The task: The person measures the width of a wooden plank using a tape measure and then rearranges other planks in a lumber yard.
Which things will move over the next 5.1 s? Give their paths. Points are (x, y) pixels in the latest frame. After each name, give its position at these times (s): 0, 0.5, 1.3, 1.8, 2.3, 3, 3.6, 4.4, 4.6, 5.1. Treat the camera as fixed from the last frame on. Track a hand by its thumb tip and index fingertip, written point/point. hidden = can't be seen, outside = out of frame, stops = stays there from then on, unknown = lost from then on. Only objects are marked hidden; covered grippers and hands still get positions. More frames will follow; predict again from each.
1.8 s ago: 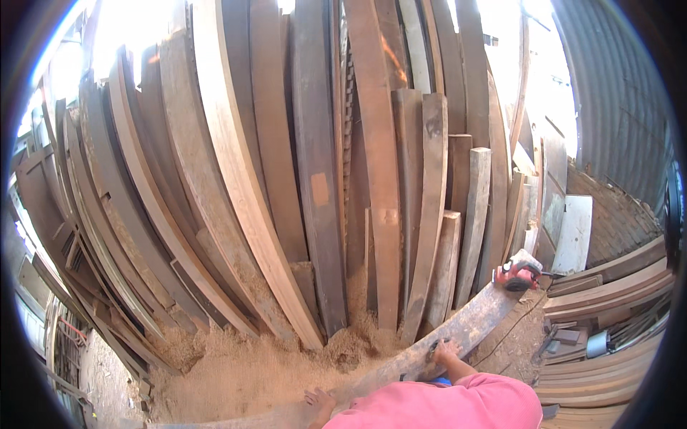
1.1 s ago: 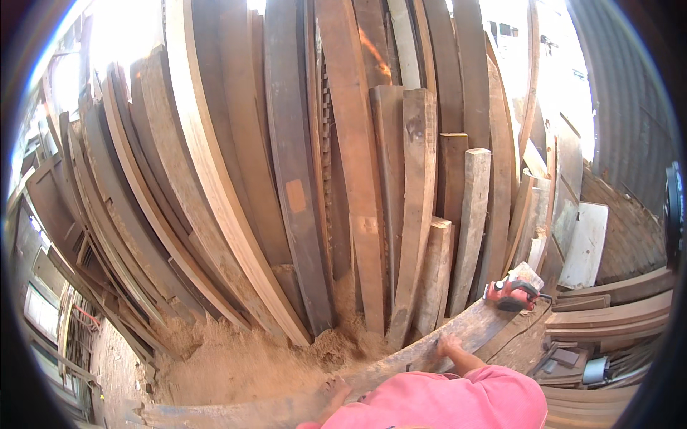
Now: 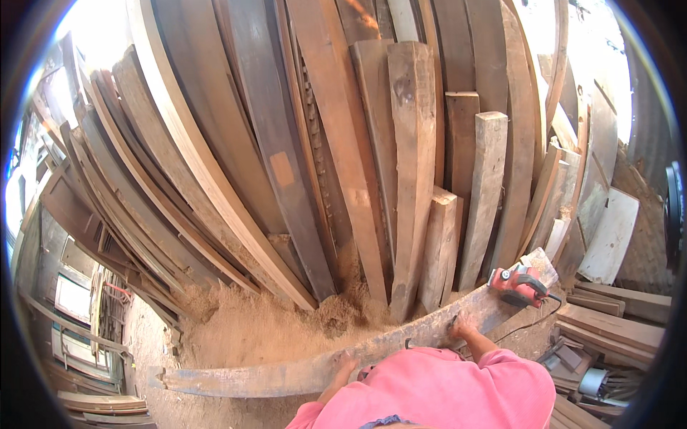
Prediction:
long reddish-brown plank: (342, 123) (342, 123) (354, 148) (328, 137) (262, 179) (349, 235) (229, 177) (225, 142) (217, 139) (239, 139)
left hand: (363, 359)/(349, 353) (352, 288)/(336, 279) (367, 137)/(321, 119) (356, 172)/(299, 149) (322, 226)/(253, 209) (336, 294)/(357, 246) (255, 288)/(264, 236) (270, 240)/(268, 216) (264, 232)/(256, 213) (281, 206)/(263, 193)
right hand: (450, 331)/(462, 313) (447, 299)/(457, 295) (403, 141)/(435, 117) (402, 140)/(434, 116) (295, 208)/(308, 142) (382, 283)/(418, 224) (287, 189)/(292, 153) (250, 184)/(267, 147) (274, 204)/(275, 173) (388, 261)/(395, 262)

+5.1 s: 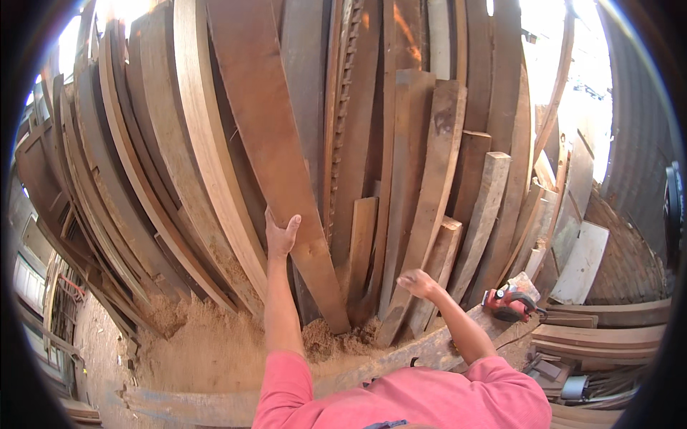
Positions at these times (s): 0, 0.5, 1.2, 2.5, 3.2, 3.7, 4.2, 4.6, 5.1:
long reddish-brown plank: (268, 134) (293, 154) (281, 129) (287, 114) stops
thick beam with a dark stain: (433, 198) (433, 198) (437, 183) (431, 175) (418, 173) (351, 158) (311, 176) (407, 161) (444, 155)
short brown plank with a grey edge: (405, 182) (405, 182) (405, 182) (397, 174) (384, 153) (361, 150) (339, 147) (322, 145) (408, 158)
dark brown plank with a knot: (404, 48) (404, 48) (404, 48) (404, 48) (404, 48) (404, 48) (400, 151) (394, 146) (386, 140)
left hand: (300, 217)/(275, 201) (304, 195)/(278, 191) (300, 201)/(273, 198) (399, 162)/(379, 154) (396, 179)/(378, 170) (315, 213)/(324, 211) (304, 232)/(313, 224) (363, 203)/(356, 200) (382, 146)/(359, 142)
right hand: (399, 280)/(403, 282) (414, 310)/(419, 310) (438, 151)/(465, 133) (427, 158)/(453, 142) (442, 146)/(420, 154) (403, 174)/(373, 170) (409, 126)/(416, 128) (427, 135)/(418, 136) (453, 138)/(461, 129)

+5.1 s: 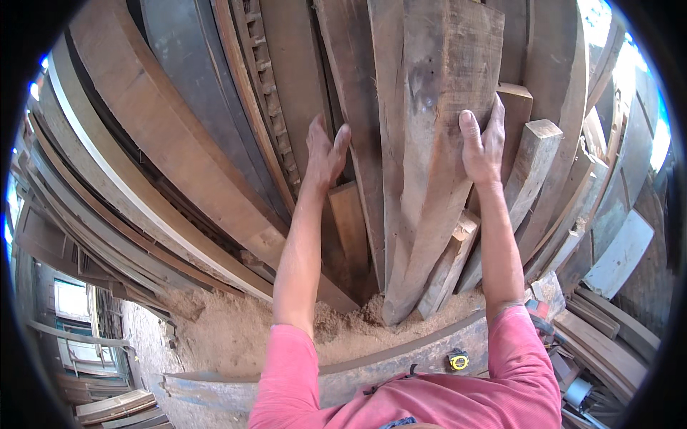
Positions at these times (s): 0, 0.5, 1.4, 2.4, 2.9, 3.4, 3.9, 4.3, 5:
thick beam with a dark stain: (440, 161) (447, 157) (438, 176) (409, 257) stops
short brown plank with a grey edge: (390, 139) (392, 126) (391, 186) stops
dark brown plank with a knot: (354, 107) (347, 62) (161, 250) (159, 387) outside (96, 342) (105, 329) (139, 342) (193, 422)
left hand: (344, 124)/(316, 115) (360, 115)/(335, 108) (266, 297)/(229, 280) outside/(169, 402) unknown
right hand: (465, 110)/(482, 87) (481, 115)/(492, 101) (475, 101)/(489, 90) (275, 381)/(277, 336) outside/(190, 408) (193, 383)/(190, 358) (211, 388)/(204, 351) (296, 375)/(298, 347) (293, 383)/(286, 362)

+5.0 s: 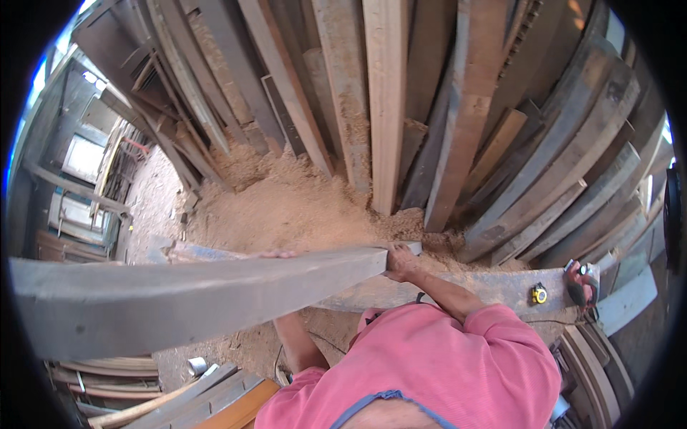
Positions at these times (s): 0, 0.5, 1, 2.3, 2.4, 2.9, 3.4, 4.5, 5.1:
dark brown plank with a knot: (236, 292) (267, 284) (290, 279) (284, 275) (277, 277) (269, 273) (271, 281) (365, 294) (376, 298)
left hand: (244, 271)/(262, 254) (222, 278)/(240, 258) (227, 273)/(239, 256) (292, 288)/(308, 273) (289, 289)/(305, 274) (274, 275)/(278, 280) (321, 288)/(320, 288) (432, 323)/(440, 288) (423, 321)/(439, 284)
right hand: (383, 274)/(387, 247) (406, 272)/(415, 244) (470, 279)/(481, 250) (507, 303)/(504, 283) (496, 301)/(494, 280) (437, 295)/(442, 281) (400, 297)/(408, 292) (518, 293)/(530, 284) (519, 295)/(532, 284)

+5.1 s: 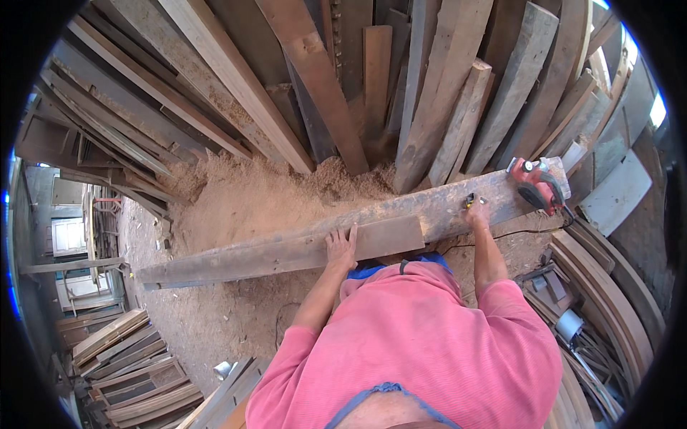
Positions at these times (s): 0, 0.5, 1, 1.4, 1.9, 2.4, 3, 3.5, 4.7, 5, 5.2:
dark brown plank with a knot: (295, 255) (291, 253) (315, 245) (316, 237) (372, 233) (378, 226) (310, 243) (311, 241) (311, 238) (315, 236) (316, 234)
yellow tape measure: (471, 202) (455, 229) (430, 271) (377, 254) (348, 249) (351, 255) (408, 263) (409, 266) (414, 266) (434, 264) (454, 251)
left hand: (354, 265)/(352, 224) (352, 265)/(354, 224) (347, 251)/(361, 227) (349, 234)/(353, 218) (351, 239)/(359, 236) (350, 247)/(352, 245) (348, 258)/(363, 225) stops
right hand: (461, 211)/(474, 194) (449, 231)/(453, 223) (447, 260)/(436, 257) (369, 254)/(386, 242) (342, 253)/(353, 234) (343, 262)/(350, 239) (404, 262)/(420, 258) (403, 264)/(419, 259) (406, 265)/(423, 259) (426, 257)/(448, 254) (447, 246)/(469, 243)

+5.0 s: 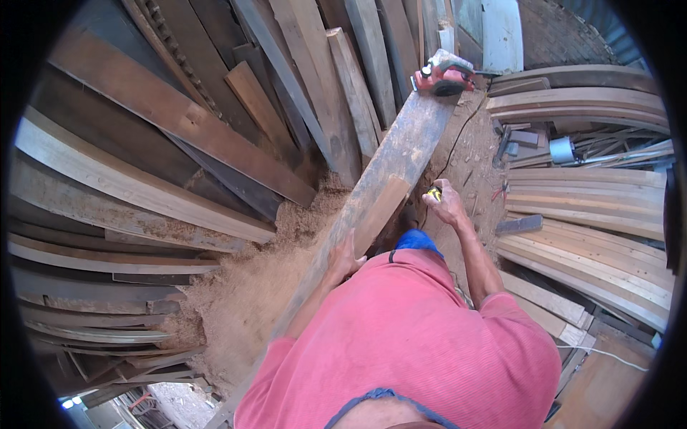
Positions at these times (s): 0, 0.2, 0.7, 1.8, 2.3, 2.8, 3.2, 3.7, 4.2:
dark brown plank with a knot: (324, 273) (323, 271) (318, 301) (306, 307) (328, 324) (323, 328) (326, 336) (344, 313) (342, 322)
yellow tape measure: (435, 194) (438, 174) hidden (419, 135) stops
left hand: (365, 259)/(349, 228) (365, 257)/(350, 228) (368, 255)/(350, 239) (355, 242)/(341, 238) (420, 256)/(396, 271) (447, 262)/(445, 264) (449, 279)/(450, 273) (430, 260)/(420, 270) (409, 249)/(401, 254)
right hand: (424, 198)/(435, 181) (429, 177)/(441, 160) (416, 139)/(420, 128) (401, 197)/(372, 184) (432, 218)/(408, 206) (439, 220)/(418, 207) (441, 229)/(420, 213) (464, 194)/(456, 181) (471, 170)/(463, 155)

